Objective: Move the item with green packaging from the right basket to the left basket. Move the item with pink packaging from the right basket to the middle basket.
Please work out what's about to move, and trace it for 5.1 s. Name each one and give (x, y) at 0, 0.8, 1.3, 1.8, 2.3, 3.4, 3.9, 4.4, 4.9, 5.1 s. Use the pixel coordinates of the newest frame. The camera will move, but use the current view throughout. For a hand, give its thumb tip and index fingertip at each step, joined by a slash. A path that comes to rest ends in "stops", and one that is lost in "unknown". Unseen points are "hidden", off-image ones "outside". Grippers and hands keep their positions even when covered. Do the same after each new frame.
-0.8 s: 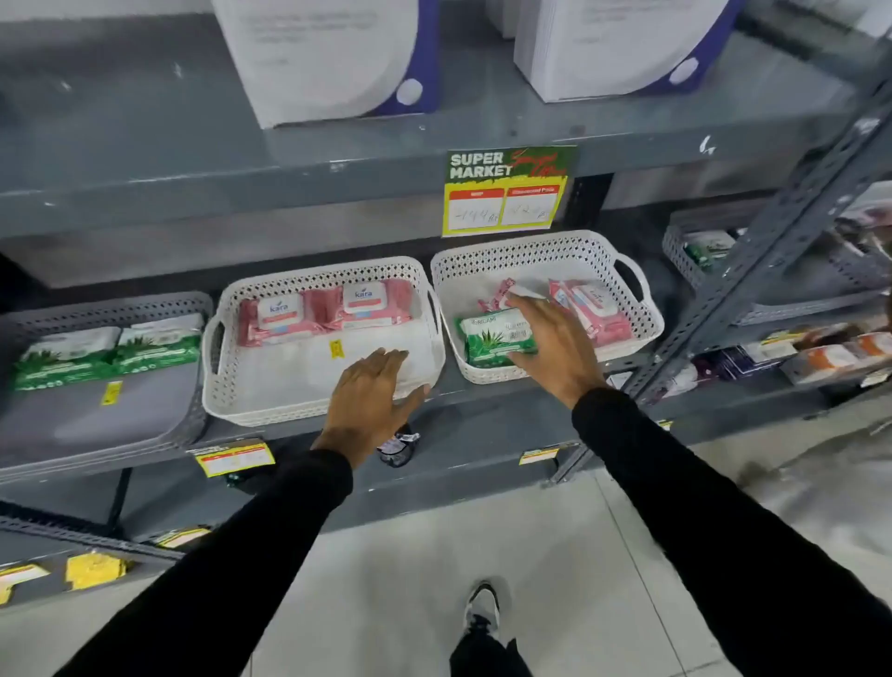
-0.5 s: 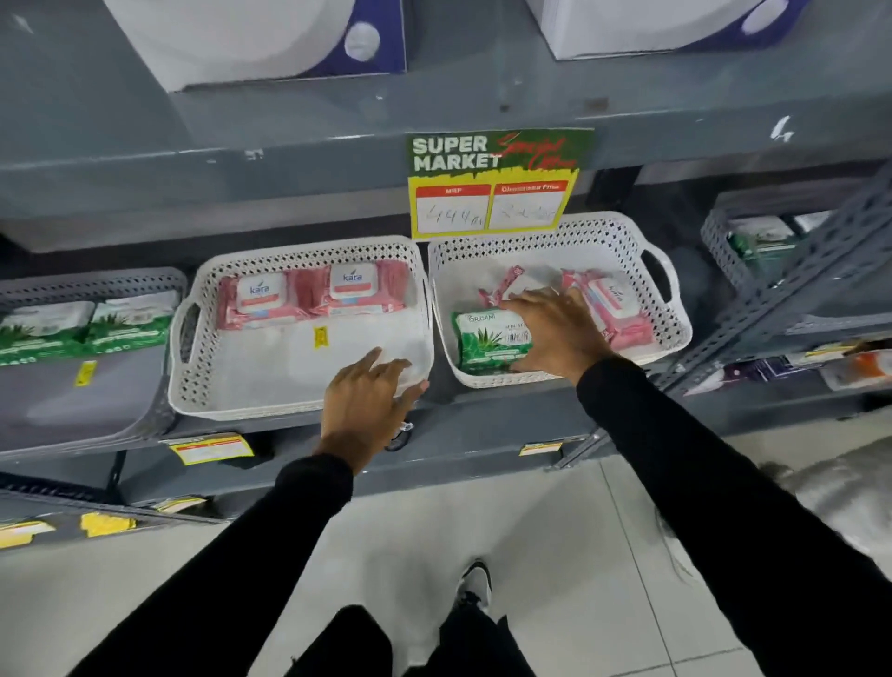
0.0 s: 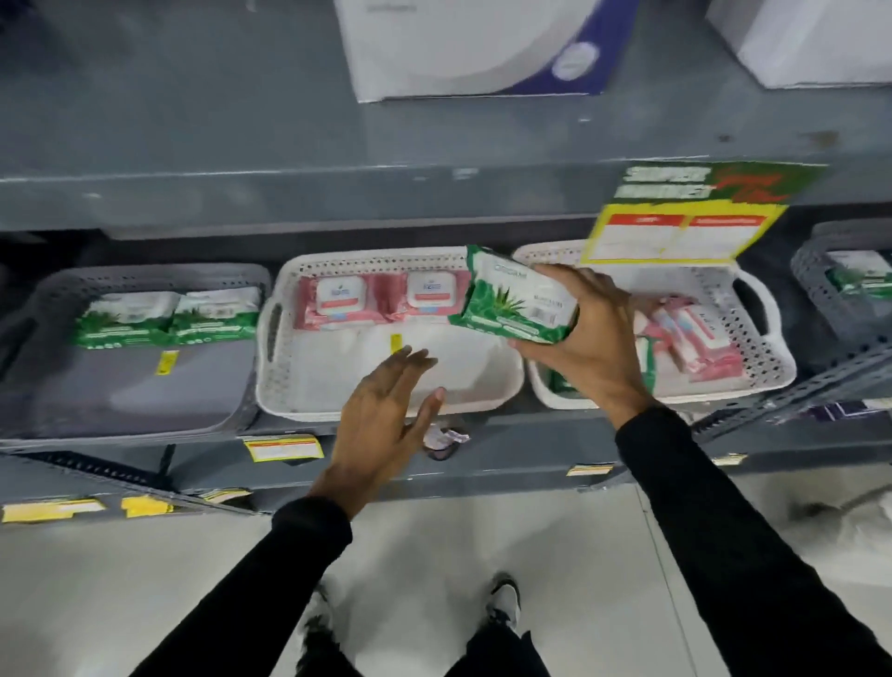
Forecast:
green wipes pack: (516, 297) (124, 349) stops
green wipes pack: (613, 368) (613, 368) (613, 368) (599, 365) (577, 312) (203, 350) stops
pink Kara wipes pack: (644, 324) (644, 324) (644, 324) (644, 324) (644, 324) (644, 324) (608, 315) (597, 295) (344, 323) (338, 332)
left hand: (436, 390)/(431, 361) (76, 424)/(103, 416) (278, 388)/(291, 364) (521, 408)/(510, 390) (463, 390)/(454, 371) (186, 396)/(201, 374) (491, 397)/(486, 374) (498, 405)/(488, 387) (309, 406)/(303, 386) (304, 407)/(295, 381)
right hand: (510, 342)/(533, 271) (105, 389)/(103, 325) (358, 340)/(371, 278) (605, 396)/(605, 323) (560, 355)/(582, 290) (242, 340)/(253, 278) (577, 341)/(614, 292) (585, 330)/(615, 284) (360, 353)/(349, 297) (352, 373)/(338, 310)

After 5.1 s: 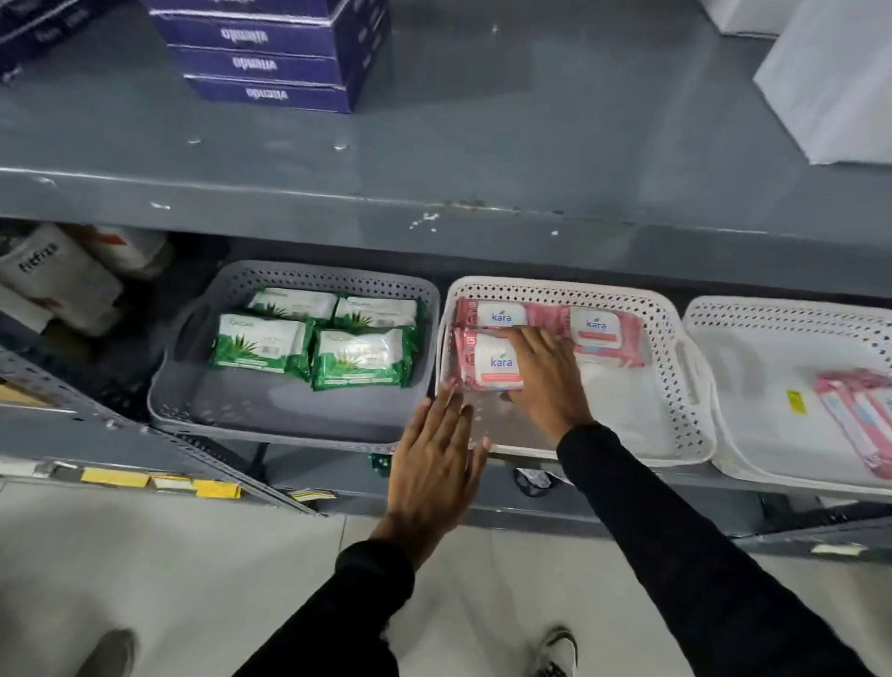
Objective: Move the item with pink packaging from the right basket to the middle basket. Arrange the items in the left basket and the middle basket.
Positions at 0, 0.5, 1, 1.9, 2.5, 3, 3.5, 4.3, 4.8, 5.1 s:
green wipes pack: (263, 343) (263, 343) (263, 343) (263, 343) (263, 343) (263, 343) (263, 343) (263, 343) (280, 345) (286, 347)
pink Kara wipes pack: (496, 359) (500, 364) (500, 364) (500, 364) (503, 366) (503, 369) (506, 377) (499, 379) stops
pink Kara wipes pack: (864, 416) (864, 416) (864, 411) (589, 374) (591, 372) (591, 384) (591, 387) (609, 389) stops
left hand: (482, 436)/(462, 406) (688, 459)/(663, 429) (730, 465)/(686, 427) (516, 428)/(498, 396) (521, 391)/(515, 327) (496, 389)/(515, 334) (524, 373)/(518, 334) (514, 324)/(510, 296) (270, 368)/(268, 308) (231, 360)/(266, 310)
right hand: (506, 403)/(504, 337) (770, 375)/(813, 336) (850, 430)/outside (601, 418)/(594, 348) (592, 414)/(600, 338) (600, 412)/(599, 350) (586, 393)/(600, 337) (538, 332)/(556, 286) (352, 380)/(353, 321) (360, 383)/(350, 330)

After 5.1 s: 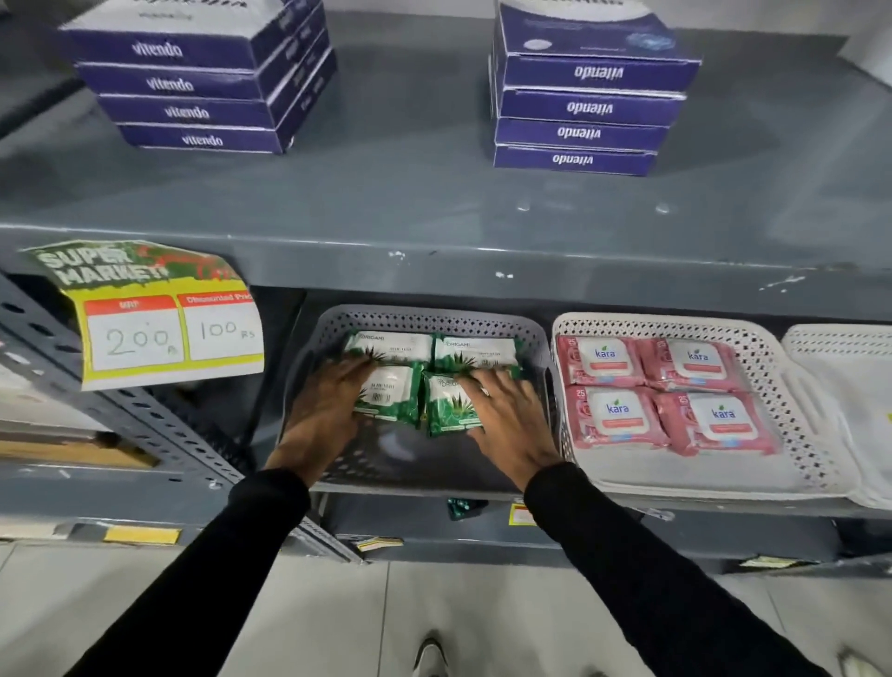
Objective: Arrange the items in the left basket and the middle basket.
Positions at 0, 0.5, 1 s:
green wipes pack: (376, 389) (381, 408) (396, 408)
left hand: (341, 408)/(377, 355) (382, 435)/(381, 375) (404, 370)/(401, 338)
right hand: (477, 426)/(464, 372) (471, 439)/(465, 378) (447, 367)/(468, 338)

